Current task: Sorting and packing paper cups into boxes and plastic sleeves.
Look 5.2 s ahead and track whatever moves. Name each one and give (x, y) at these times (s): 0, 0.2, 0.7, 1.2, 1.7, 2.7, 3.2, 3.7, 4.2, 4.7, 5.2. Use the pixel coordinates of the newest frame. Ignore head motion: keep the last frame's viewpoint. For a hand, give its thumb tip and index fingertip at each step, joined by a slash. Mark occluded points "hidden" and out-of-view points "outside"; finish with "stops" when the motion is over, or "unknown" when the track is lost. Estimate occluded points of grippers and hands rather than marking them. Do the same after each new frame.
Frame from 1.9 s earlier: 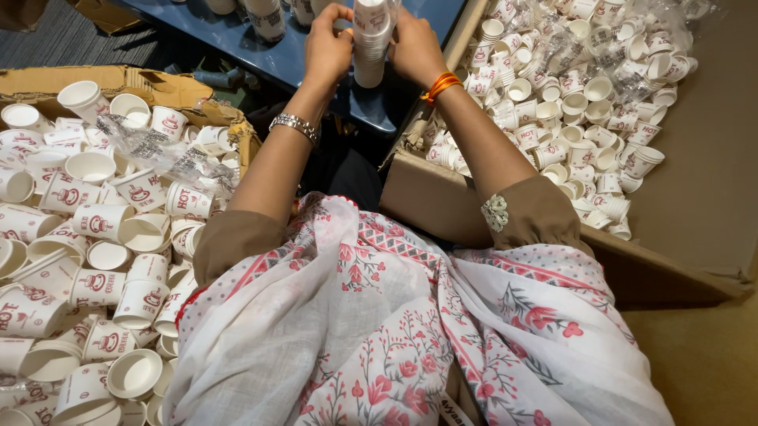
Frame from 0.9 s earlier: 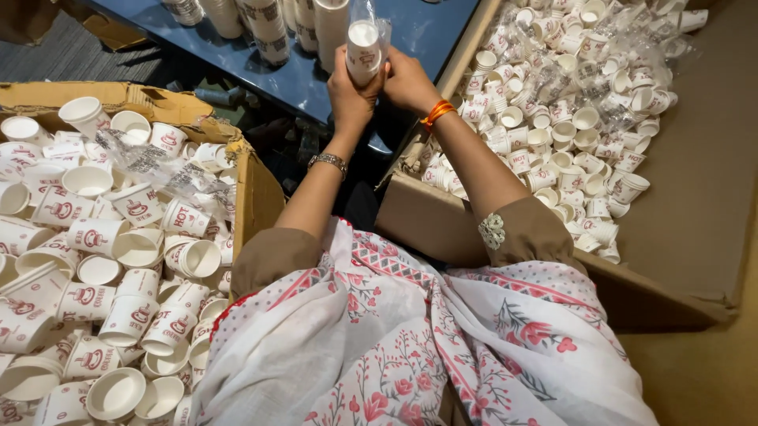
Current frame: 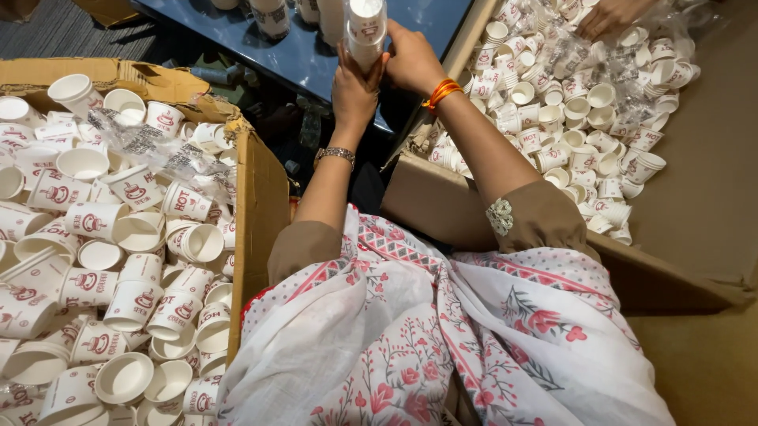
stack of paper cups in a clear plastic sleeve: (365, 33) (367, 39) (362, 68) (509, 197) (483, 193) (696, 18) (632, 107) (625, 154) (632, 154) (650, 99) (658, 102)
left hand: (390, 57)/(348, 36) (384, 63)/(352, 42) (385, 102)/(361, 75) (499, 206)/(508, 199) (483, 211)/(479, 178) (697, 61)/outside (656, 115)/(641, 92) (649, 119)/(627, 123) (628, 132)/(625, 129) (627, 100)/(621, 89) (625, 110)/(611, 107)
right hand: (382, 57)/(375, 28) (382, 65)/(378, 42) (382, 122)/(380, 81) (516, 242)/(550, 184) (495, 221)/(503, 202) (684, 66)/(689, 62) (649, 107)/(653, 104) (639, 119)/(640, 119) (637, 119)/(634, 124) (706, 90)/(685, 81) (640, 115)/(679, 74)

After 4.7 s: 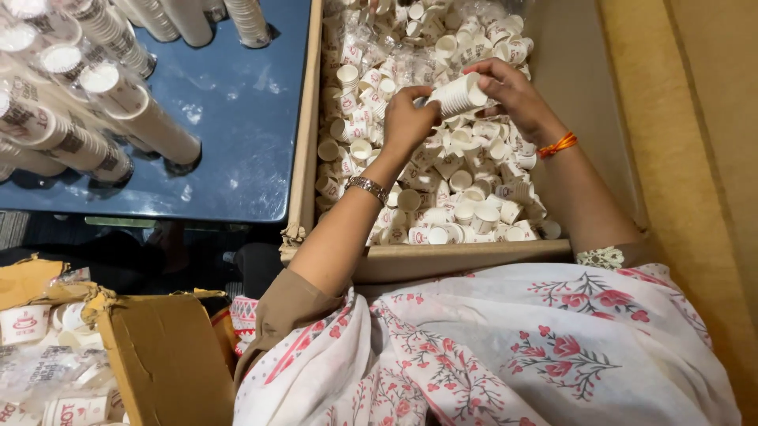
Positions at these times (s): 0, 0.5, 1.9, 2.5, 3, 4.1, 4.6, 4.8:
stack of paper cups in a clear plastic sleeve: (452, 98) (461, 97) (436, 110) (450, 90) (448, 93) (452, 92) (436, 109) (453, 100)
left hand: (437, 105)/(431, 96) (443, 112)/(433, 113) (411, 108)/(406, 97) (423, 103)/(426, 98) (425, 104)/(420, 113) (429, 96)/(432, 108) (423, 91)/(426, 96) (432, 89)/(435, 96)
right hand: (480, 79)/(467, 74) (451, 115)/(460, 71) (427, 130)/(448, 82) (430, 118)/(465, 58) (431, 122)/(459, 57) (446, 99)/(475, 47) (436, 121)/(445, 94) (450, 113)/(477, 53)

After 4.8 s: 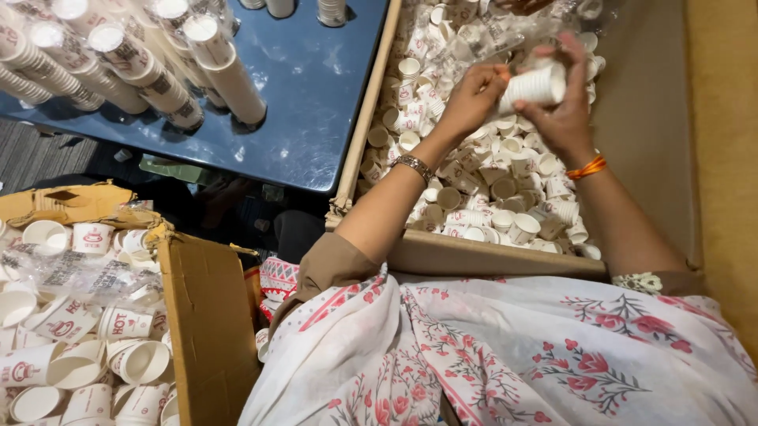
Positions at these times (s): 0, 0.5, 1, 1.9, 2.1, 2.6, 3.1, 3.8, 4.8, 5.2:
stack of paper cups in a clear plastic sleeve: (523, 91) (510, 69) (525, 70) (521, 74) (522, 77) (528, 74) (519, 86) (522, 100) (426, 144) (425, 138)
left hand: (502, 78)/(503, 87) (494, 57)/(500, 71) (518, 81)/(506, 91) (516, 101)/(503, 103) (516, 103)/(503, 105) (519, 104)/(504, 105) (516, 105)/(507, 105) (515, 98)/(518, 87) (473, 181)/(470, 167) (474, 178)/(471, 167)
right hand: (521, 101)/(563, 42) (533, 86)/(531, 87) (535, 91)/(530, 101) (525, 101)/(527, 104) (525, 103)/(526, 103) (532, 95)/(529, 95) (537, 84)/(545, 80) (526, 88)/(546, 50) (483, 182)/(486, 168) (481, 181)/(479, 167)

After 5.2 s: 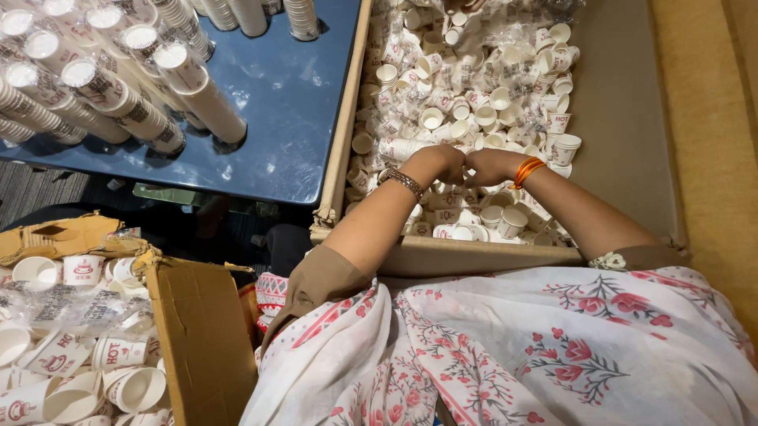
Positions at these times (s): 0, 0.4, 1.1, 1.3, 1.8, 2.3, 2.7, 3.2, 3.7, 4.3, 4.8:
stack of paper cups in a clear plastic sleeve: (409, 150) (406, 149) (437, 162) (450, 161) (494, 121) (514, 89) (491, 88) (477, 104) (469, 114) (477, 99) (475, 111)
left hand: (460, 186)/(457, 175) (456, 187)/(455, 175) (439, 153)/(433, 142) (440, 151)/(436, 131) (496, 145)/(487, 120) (501, 73)/(518, 79) (485, 64)/(490, 61) (491, 72)/(473, 41) (485, 75)/(465, 38) (494, 96)/(483, 91) (488, 82)/(477, 79)
right hand: (467, 188)/(465, 174) (464, 177)/(462, 155) (450, 177)/(446, 162) (457, 163)/(441, 146) (515, 93)/(509, 80) (549, 51)/(552, 26) (516, 77)/(521, 63) (501, 91)/(508, 79) (493, 94)/(500, 85) (505, 88)/(509, 85) (490, 89)/(495, 85)

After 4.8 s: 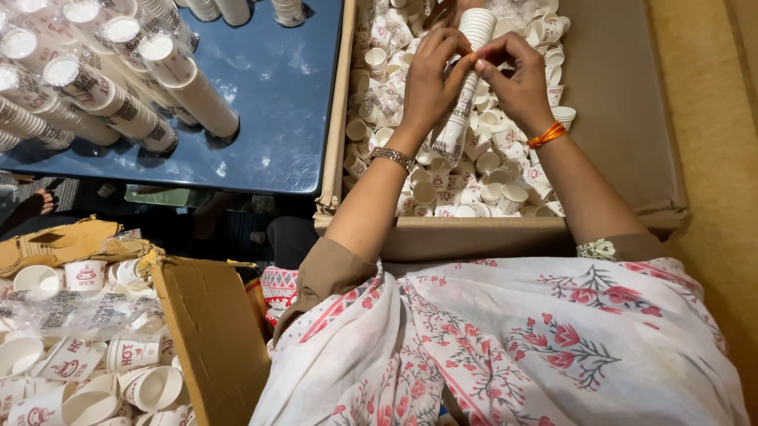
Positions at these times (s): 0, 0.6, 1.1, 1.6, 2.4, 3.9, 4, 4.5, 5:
stack of paper cups in a clear plastic sleeve: (462, 88) (468, 89) (460, 105) (461, 101) (457, 110) (463, 104) (464, 100) (464, 98) (460, 94)
left hand: (474, 56)/(463, 52) (476, 52)/(470, 48) (473, 53)/(462, 70) (485, 58)/(460, 75) (474, 52)/(462, 78) (493, 63)/(480, 33) (492, 63)/(480, 33) (489, 61)/(488, 42) (482, 55)/(478, 49)
right hand: (477, 63)/(483, 58) (488, 52)/(489, 59) (479, 63)/(479, 73) (474, 81)/(475, 70) (473, 95)/(468, 93) (500, 50)/(505, 58) (502, 46)/(508, 56) (504, 45)/(510, 54) (491, 55)/(499, 65)

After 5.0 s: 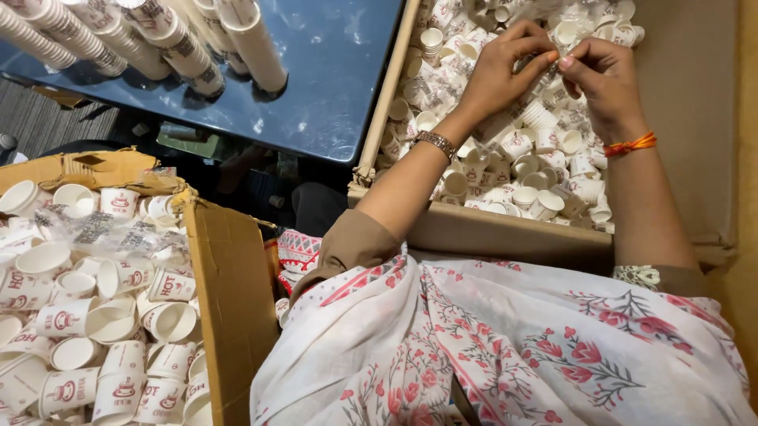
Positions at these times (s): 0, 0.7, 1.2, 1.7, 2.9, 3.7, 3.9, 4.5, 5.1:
stack of paper cups in a clear plastic sleeve: (521, 95) (526, 102) (516, 107) (537, 105) (529, 80) (550, 55) (432, 6) (220, 39) (220, 39)
left hand: (555, 58)/(551, 50) (544, 47)/(537, 47) (533, 47)/(531, 58) (556, 57)/(545, 72) (541, 36)/(535, 34) (546, 87)/(562, 25) (458, 35)/outside (255, 73)/(194, 58) (504, 21)/outside
right hand: (563, 59)/(569, 72) (558, 48)/(561, 59) (548, 52)/(550, 61) (563, 47)/(572, 53) (554, 45)/(557, 44) (563, 30)/(546, 28) (520, 62)/(512, 56) (459, 161)/(454, 146) (454, 197)/(439, 159)

